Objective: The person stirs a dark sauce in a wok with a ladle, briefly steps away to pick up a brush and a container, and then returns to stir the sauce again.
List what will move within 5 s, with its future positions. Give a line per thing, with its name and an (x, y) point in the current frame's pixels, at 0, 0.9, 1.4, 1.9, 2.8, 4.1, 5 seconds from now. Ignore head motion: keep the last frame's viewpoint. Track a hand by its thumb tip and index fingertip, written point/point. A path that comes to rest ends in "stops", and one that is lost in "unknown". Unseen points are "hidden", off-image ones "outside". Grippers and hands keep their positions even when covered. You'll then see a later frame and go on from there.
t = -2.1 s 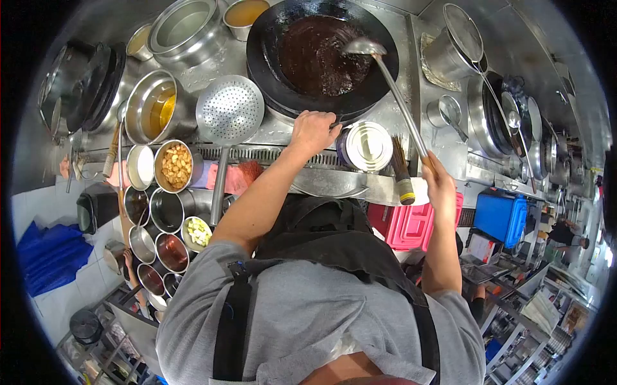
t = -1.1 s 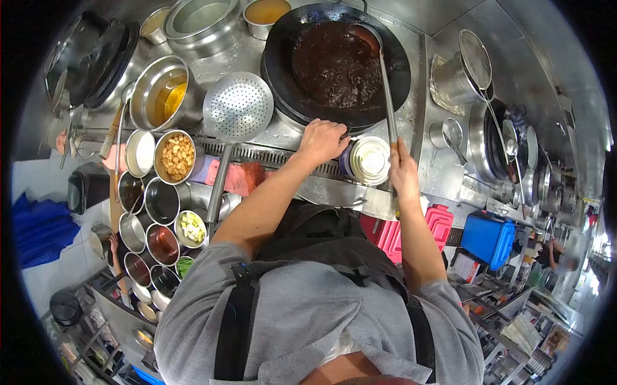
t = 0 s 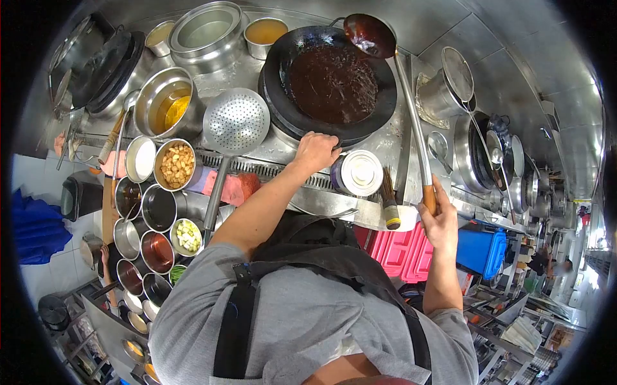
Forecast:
long steel ladle with wooden grip: (410, 104) (384, 152) (354, 124) (398, 125) (376, 113) (392, 140) (395, 127)
right hand: (419, 206)/(428, 175) (406, 229)/(413, 212) (375, 191)/(379, 168) (419, 192)/(424, 171) (388, 170)/(393, 155) (418, 209)/(423, 192) (416, 192)/(419, 178)

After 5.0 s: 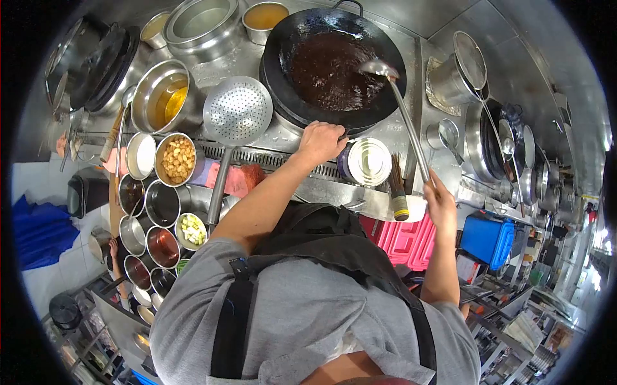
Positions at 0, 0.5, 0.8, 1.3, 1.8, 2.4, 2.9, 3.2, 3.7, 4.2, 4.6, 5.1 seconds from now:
long steel ladle with wooden grip: (405, 116) (353, 118) (379, 100) (382, 143) (381, 98) (362, 135) (402, 106) (390, 147) (372, 98) (365, 133) (374, 123) (393, 114)
right hand: (426, 186)/(429, 171) (379, 189)/(384, 169) (388, 157)/(395, 140) (409, 219)/(415, 197) (391, 155)/(398, 139) (392, 209)/(397, 189) (417, 172)/(422, 159) (417, 221)/(424, 200) (390, 154)/(394, 139) (373, 190)/(376, 167) (388, 203)/(393, 174) (406, 200)/(415, 171)

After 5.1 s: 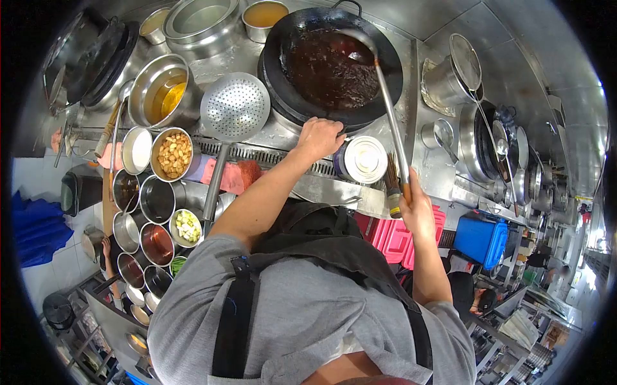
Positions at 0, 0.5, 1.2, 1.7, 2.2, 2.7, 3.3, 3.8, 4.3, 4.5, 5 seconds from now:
long steel ladle with wooden grip: (390, 111) (398, 140) (374, 99) (381, 139) (375, 98) (377, 135) (394, 105) (351, 122) (393, 108) (391, 133) (363, 97)
right hand: (404, 196)/(412, 167) (420, 219)/(427, 192) (385, 156)/(391, 135) (408, 213)/(413, 187) (384, 155)/(392, 135) (400, 206)/(407, 185) (404, 166)/(412, 149) (378, 193)/(383, 171) (403, 173)/(410, 158) (412, 203)/(419, 181) (375, 158)/(382, 139)

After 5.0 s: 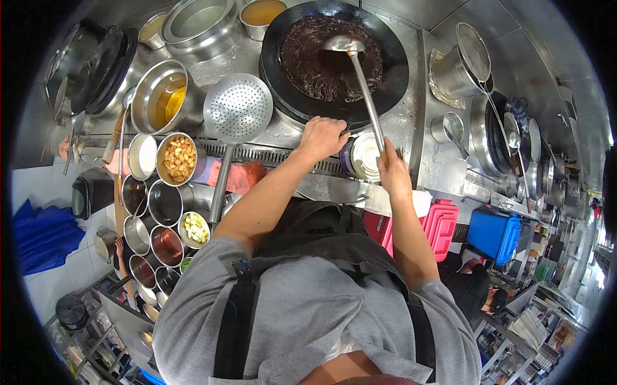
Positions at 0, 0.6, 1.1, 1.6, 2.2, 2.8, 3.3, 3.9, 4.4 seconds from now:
long steel ladle with wooden grip: (366, 93) (382, 135) (381, 93) (375, 135) (396, 100) (357, 109) (403, 112) (359, 100) (397, 128)
right hand: (381, 156)/(387, 137) (405, 209)/(413, 186) (391, 152)/(399, 134) (401, 210)/(408, 188) (407, 168)/(415, 151) (379, 177)/(385, 156) (420, 182)/(429, 165) (375, 163)/(382, 144) (417, 202)/(425, 182)

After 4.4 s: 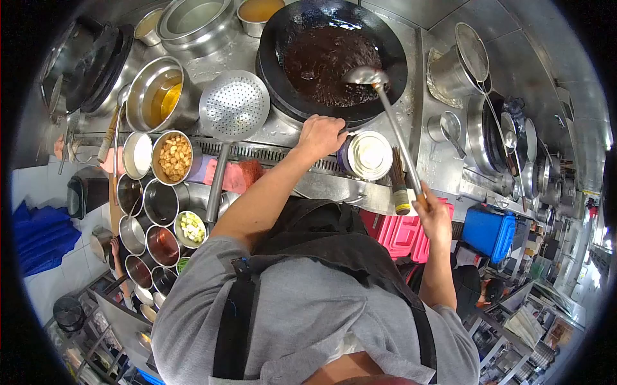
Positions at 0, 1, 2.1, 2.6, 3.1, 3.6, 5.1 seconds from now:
long steel ladle with wooden grip: (395, 127) (395, 126) (383, 131) (372, 90) (383, 133) (370, 91) (365, 117)
right hand: (415, 201)/(423, 181) (414, 203)/(422, 184) (408, 206)/(415, 185) (383, 149)/(391, 131) (409, 209)/(415, 186) (381, 149)/(388, 131) (366, 195)/(379, 177)

